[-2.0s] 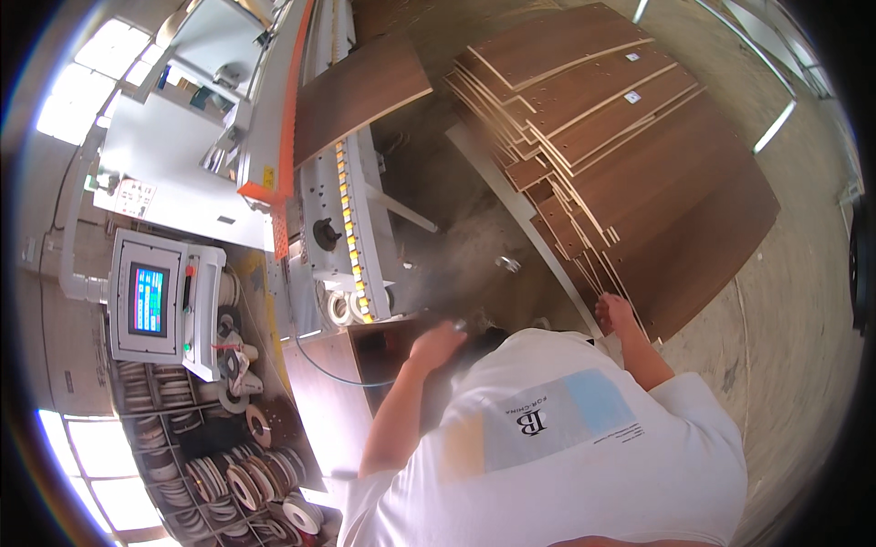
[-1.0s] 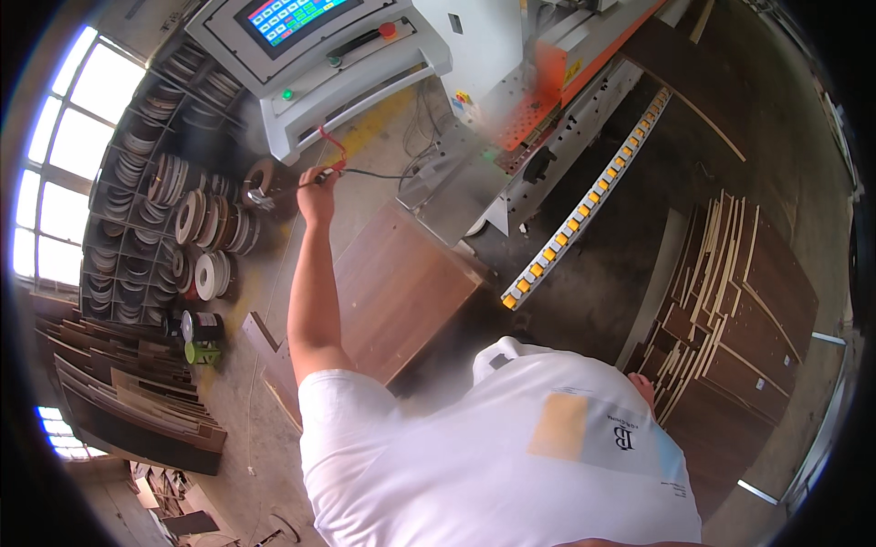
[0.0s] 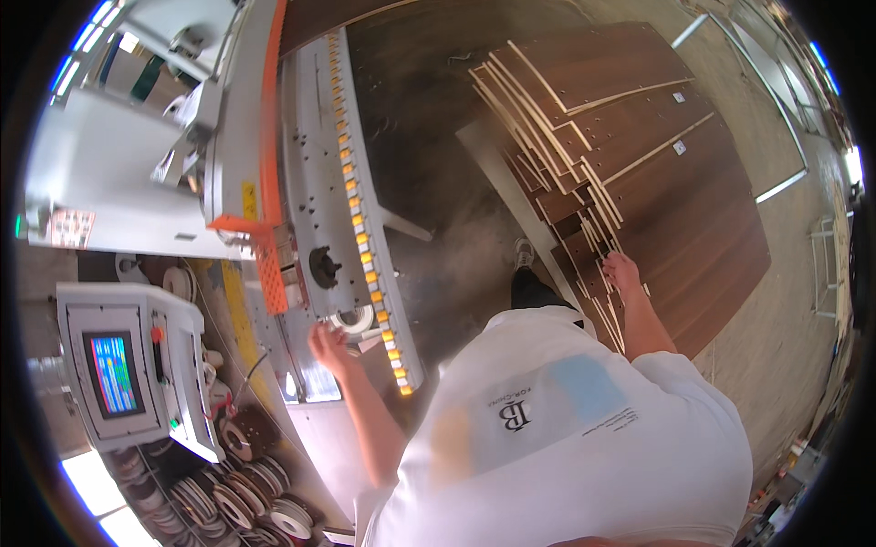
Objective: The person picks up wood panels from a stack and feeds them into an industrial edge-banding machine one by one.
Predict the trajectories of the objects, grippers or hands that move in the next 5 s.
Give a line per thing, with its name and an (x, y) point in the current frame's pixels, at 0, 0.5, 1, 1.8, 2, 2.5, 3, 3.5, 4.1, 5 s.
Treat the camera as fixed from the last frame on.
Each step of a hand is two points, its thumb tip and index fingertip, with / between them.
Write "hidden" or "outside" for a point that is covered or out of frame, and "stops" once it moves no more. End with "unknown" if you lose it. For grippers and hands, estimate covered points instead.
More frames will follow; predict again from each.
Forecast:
long narrow brown panel without label: (639, 138) (639, 138) (632, 138) (535, 163) (519, 163) (478, 188) (424, 227) (418, 238) (426, 240) (409, 238)
long narrow brown panel with center label: (664, 164) (664, 164) (653, 166) (553, 188) (538, 190) (498, 224) (434, 269) (428, 280) (434, 282) (412, 282)
left hand: (321, 330)/(317, 325) (467, 267)/(466, 265) (505, 239)/(506, 239) (399, 272)/(396, 261) (381, 274)/(375, 260) (354, 293)/(357, 279) (337, 327)/(346, 318) (332, 335)/(343, 326) (334, 334)/(347, 324) (359, 319)/(340, 332)
right hand: (611, 251)/(606, 255) (632, 210)/(623, 218) (603, 216)/(588, 222) (618, 196)/(614, 200) (642, 182)/(647, 187) (638, 175)/(637, 190) (593, 195)/(582, 206) (563, 167)/(560, 178) (568, 169)/(558, 184) (565, 227)/(578, 210)

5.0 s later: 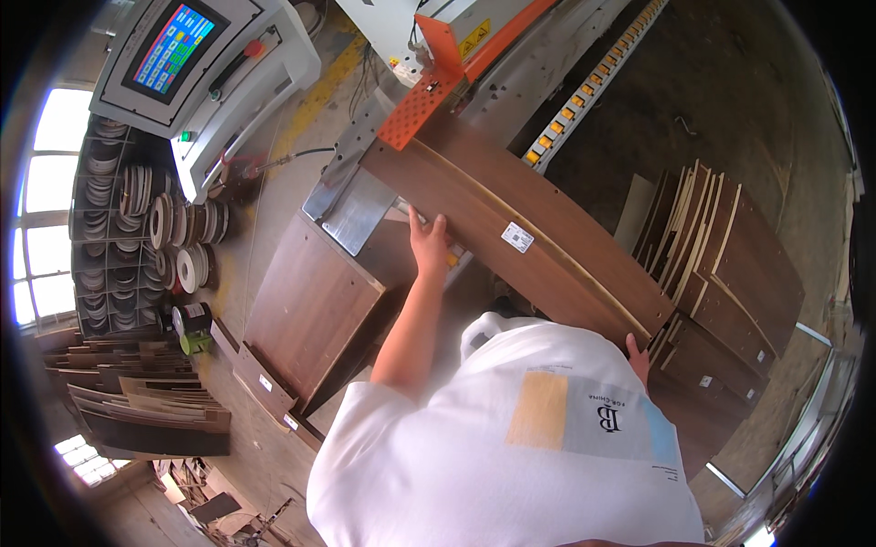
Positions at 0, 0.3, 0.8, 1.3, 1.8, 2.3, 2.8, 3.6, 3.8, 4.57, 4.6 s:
long narrow brown panel without label: (550, 216) (566, 193) (615, 160) (707, 45) (707, 45) (707, 45) (707, 45) (707, 45) (707, 45) hidden hidden
long narrow brown panel with center label: (517, 249) (535, 226) (587, 194) (705, 60) (705, 60) (705, 60) (705, 60) (705, 60) (705, 60) hidden hidden
short small brown panel with label: (691, 373) (691, 373) (691, 373) (691, 373) (683, 370) (685, 400) (675, 379) (546, 225) (471, 209) (472, 176) (475, 172)
left hand: (442, 217)/(412, 206) (458, 197)/(430, 184) (474, 153)/(455, 139) (525, 270)/(527, 264) (501, 268)/(507, 263) (528, 288)/(533, 280) (625, 313)/(643, 301) (520, 241)/(516, 211) (467, 209)/(452, 189) (451, 171)/(419, 165) (453, 168)/(421, 161)
right hand: (630, 336)/(645, 335) (648, 314)/(648, 308) (675, 270)/(669, 268) (651, 355)/(642, 355) (654, 364)/(644, 375) (654, 419)/(650, 417) (687, 423)/(690, 423) (633, 292)/(636, 285) (609, 293)/(610, 288) (615, 321)/(617, 321) (616, 322)/(617, 323)

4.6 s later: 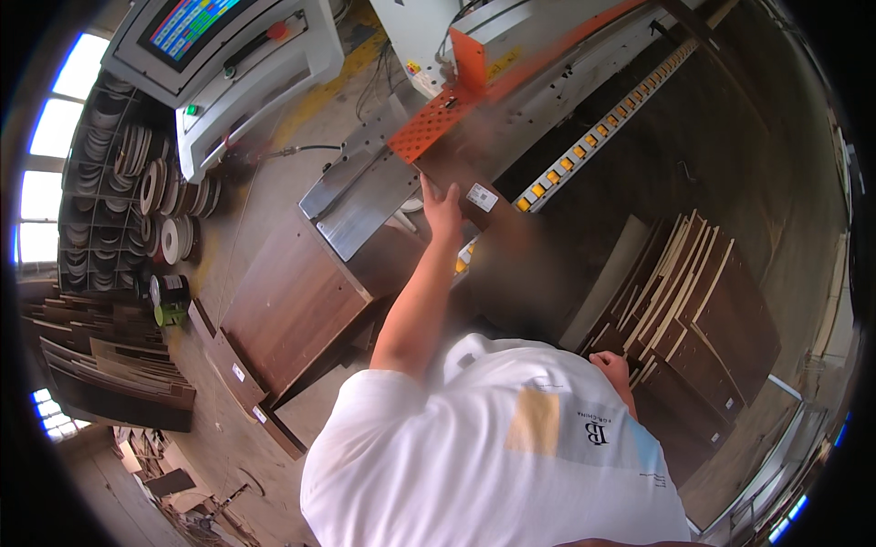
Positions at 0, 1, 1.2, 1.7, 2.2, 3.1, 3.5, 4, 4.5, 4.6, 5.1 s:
short small brown panel with label: (479, 198) (629, 143) (629, 143) (629, 143) (629, 143) hidden hidden hidden hidden hidden hidden
long thin brown strip with end label: (682, 403) (682, 403) (685, 401) (674, 397) (574, 382) (384, 410) (327, 435) (228, 405) (227, 384) (231, 375) (233, 366)
left hand: (455, 187)/(424, 175) (536, 165)/(524, 145) (550, 265)/(553, 251) (581, 353)/(601, 338) (516, 379)/(551, 372) (376, 421)/(375, 412) (345, 439)/(331, 429) (269, 419)/(254, 418) (256, 398)/(246, 394) (259, 388)/(248, 386) (258, 376)/(245, 374)
right hand: (593, 357)/(594, 358) (636, 383)/(649, 378) (645, 392)/(666, 376) (633, 385)/(652, 364) (617, 404)/(629, 411) (435, 402)/(441, 394) (380, 407)/(371, 405) (444, 398)/(437, 390) (479, 397)/(477, 386) (483, 399)/(482, 388) (484, 398)/(486, 385)

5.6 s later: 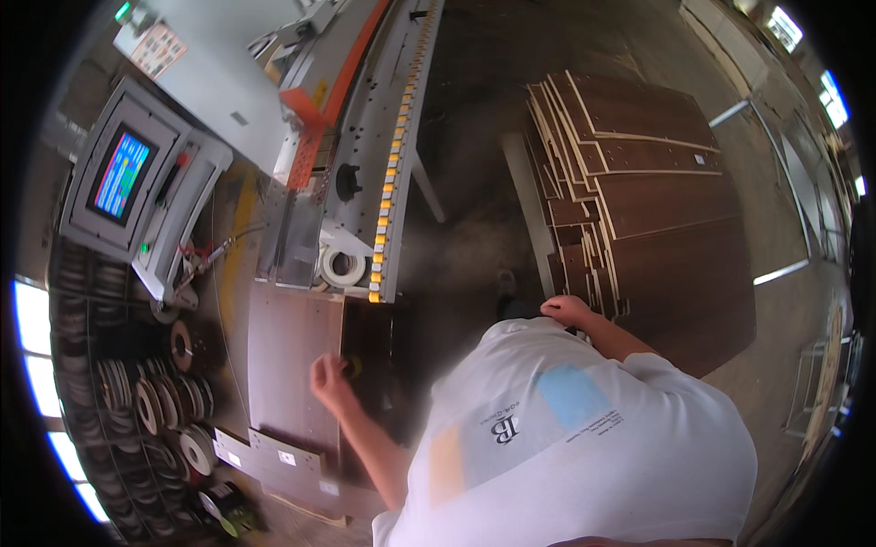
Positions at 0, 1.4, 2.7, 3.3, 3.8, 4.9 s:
brown plank with drilled holes and label: (657, 156) (648, 159) (513, 161) (423, 149) (408, 136) (551, 14)
left hand: (329, 356)/(332, 355) (480, 250)/(481, 250) (396, 195)/(400, 198) (367, 193)/(349, 205) (369, 188)/(345, 197) (415, 152)/(415, 151)
right hand: (543, 312)/(544, 311) (618, 184)/(623, 185) (621, 193)/(626, 202) (573, 203)/(574, 208) (556, 190)/(563, 198) (559, 186)/(558, 189)

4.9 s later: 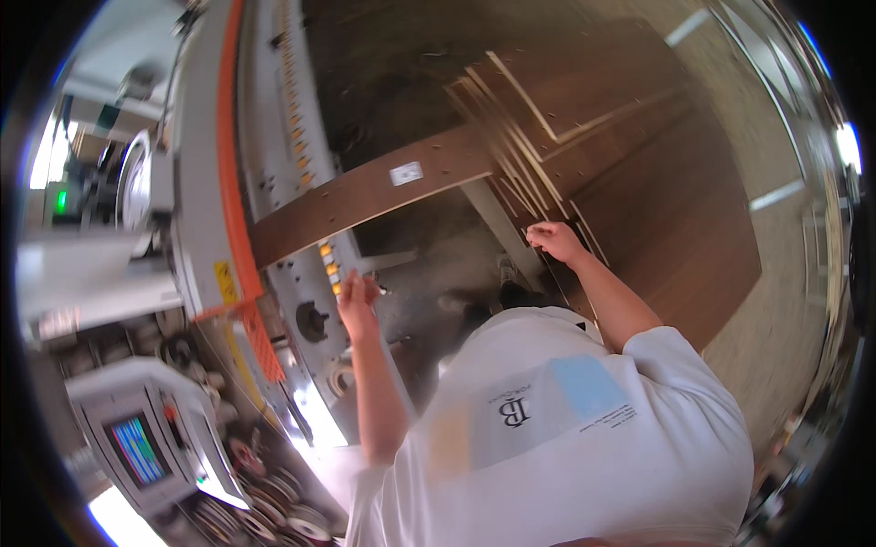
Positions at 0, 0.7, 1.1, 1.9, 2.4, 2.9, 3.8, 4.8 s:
long plain medium-width brown panel: (641, 161) (641, 161) (644, 194) (632, 238) (535, 304) (455, 339) (393, 349) (386, 240)
left hand: (360, 278)/(357, 269) (439, 317)/(439, 309) (445, 342)/(447, 335) (482, 304)/(482, 296) (376, 351)/(378, 348) (323, 371)/(328, 372) (355, 372)/(337, 384) (321, 303)/(314, 301)
right hand: (532, 236)/(531, 234) (611, 250)/(615, 266) (590, 263)/(596, 278) (554, 291)/(538, 293) (598, 282)/(584, 285) (598, 271)/(589, 269) (599, 280)/(591, 281) (560, 204)/(554, 205)

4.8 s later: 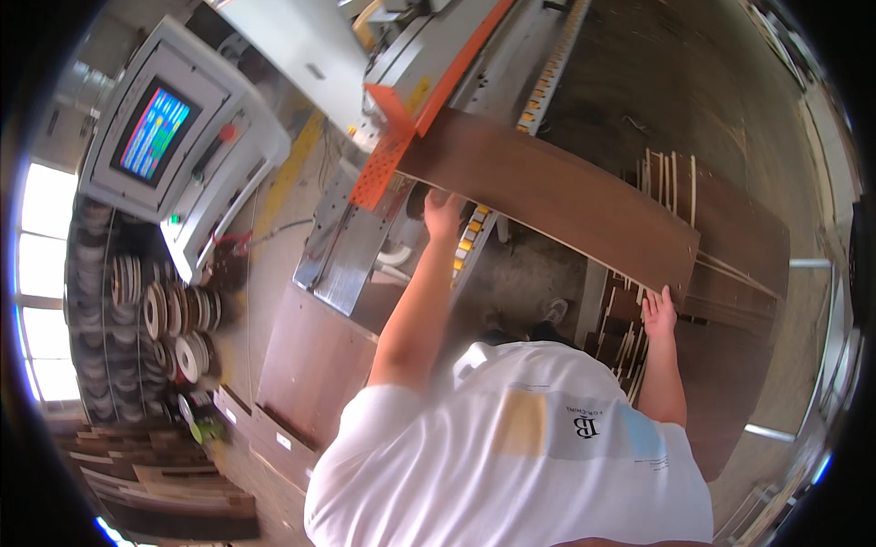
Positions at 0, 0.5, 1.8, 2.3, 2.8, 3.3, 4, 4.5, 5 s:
long plain medium-width brown panel: (558, 196) (752, 84) (752, 84) (752, 84) (752, 84) (752, 84) hidden hidden hidden
wide brown panel: (742, 230) (742, 230) (741, 223) (726, 239) (701, 235) (653, 233) (562, 257) (534, 281) (496, 289)
left hand: (457, 191)/(446, 187) (552, 443)/(568, 443) (530, 330)/(527, 326) (582, 282)/(582, 286) (575, 262)/(571, 262) (492, 253)/(488, 255) (388, 268)/(383, 270) (413, 290)/(406, 272) (406, 304)/(376, 297)
right hand: (666, 288)/(658, 287) (606, 349)/(604, 351) (686, 239)/(692, 239) (646, 271)/(647, 268) (664, 279)/(665, 274) (710, 289)/(715, 290) (674, 297)/(662, 313) (637, 354)/(625, 366) (621, 368)/(612, 376)

